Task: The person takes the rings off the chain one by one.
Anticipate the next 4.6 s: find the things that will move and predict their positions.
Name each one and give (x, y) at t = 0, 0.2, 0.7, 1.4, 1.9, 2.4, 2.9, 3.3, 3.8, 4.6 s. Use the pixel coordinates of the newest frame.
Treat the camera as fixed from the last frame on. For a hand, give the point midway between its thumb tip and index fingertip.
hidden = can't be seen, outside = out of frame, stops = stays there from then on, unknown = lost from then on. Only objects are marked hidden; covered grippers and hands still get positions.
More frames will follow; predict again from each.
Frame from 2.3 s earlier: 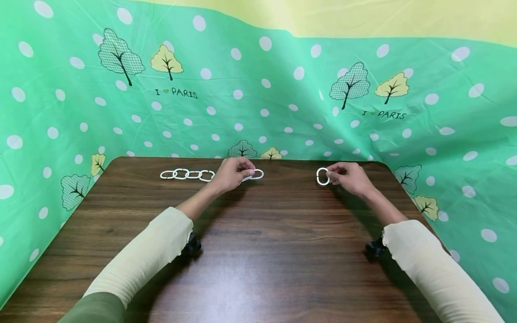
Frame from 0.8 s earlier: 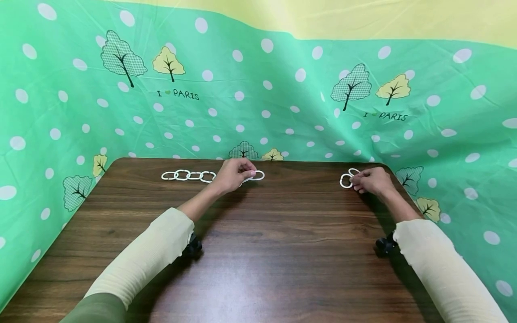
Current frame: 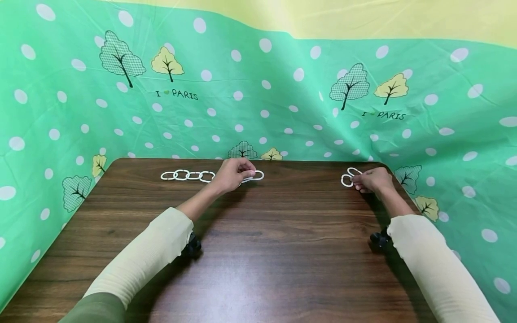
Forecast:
right hand: (361, 182) (361, 181) (359, 176) (335, 175) (322, 175) (304, 177) (286, 178) (279, 174) stops

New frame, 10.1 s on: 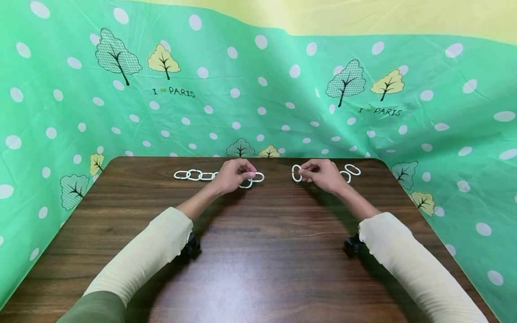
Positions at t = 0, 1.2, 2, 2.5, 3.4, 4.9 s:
white plastic ring: (296, 173) (319, 174) (331, 175) stops
right hand: (308, 172) (332, 171) (345, 172) (347, 173) (346, 172) (310, 175)

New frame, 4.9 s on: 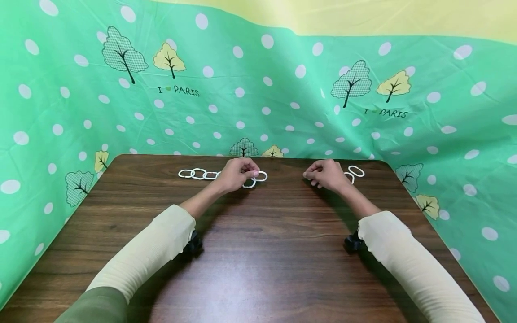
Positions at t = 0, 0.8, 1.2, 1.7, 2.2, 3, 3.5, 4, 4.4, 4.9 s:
white plastic ring: (260, 176) (261, 175) (262, 175) (263, 174) (264, 175) (264, 172) (263, 170) (264, 167) stops
right hand: (314, 175) (295, 176) (282, 177) (275, 176) (275, 175) (275, 173) (276, 171) (277, 168) stops

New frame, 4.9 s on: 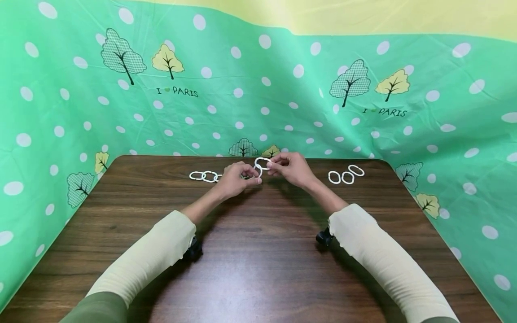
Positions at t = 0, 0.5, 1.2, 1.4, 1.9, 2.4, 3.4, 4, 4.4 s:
white plastic ring: (263, 163) (264, 165) (264, 168) (264, 169) (262, 168) (264, 168) (272, 169) (287, 176) (297, 177)
right hand: (276, 165) (277, 166) (276, 170) (275, 170) (274, 170) (276, 167) (285, 168) (301, 174) (310, 176)

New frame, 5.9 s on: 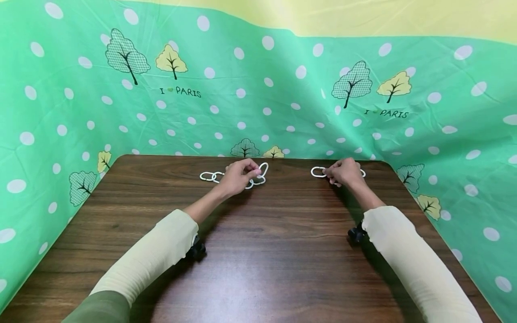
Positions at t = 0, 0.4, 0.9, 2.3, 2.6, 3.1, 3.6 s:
right hand: (335, 173) (339, 172) (343, 170) (314, 169) (302, 168) (287, 170) (278, 170)

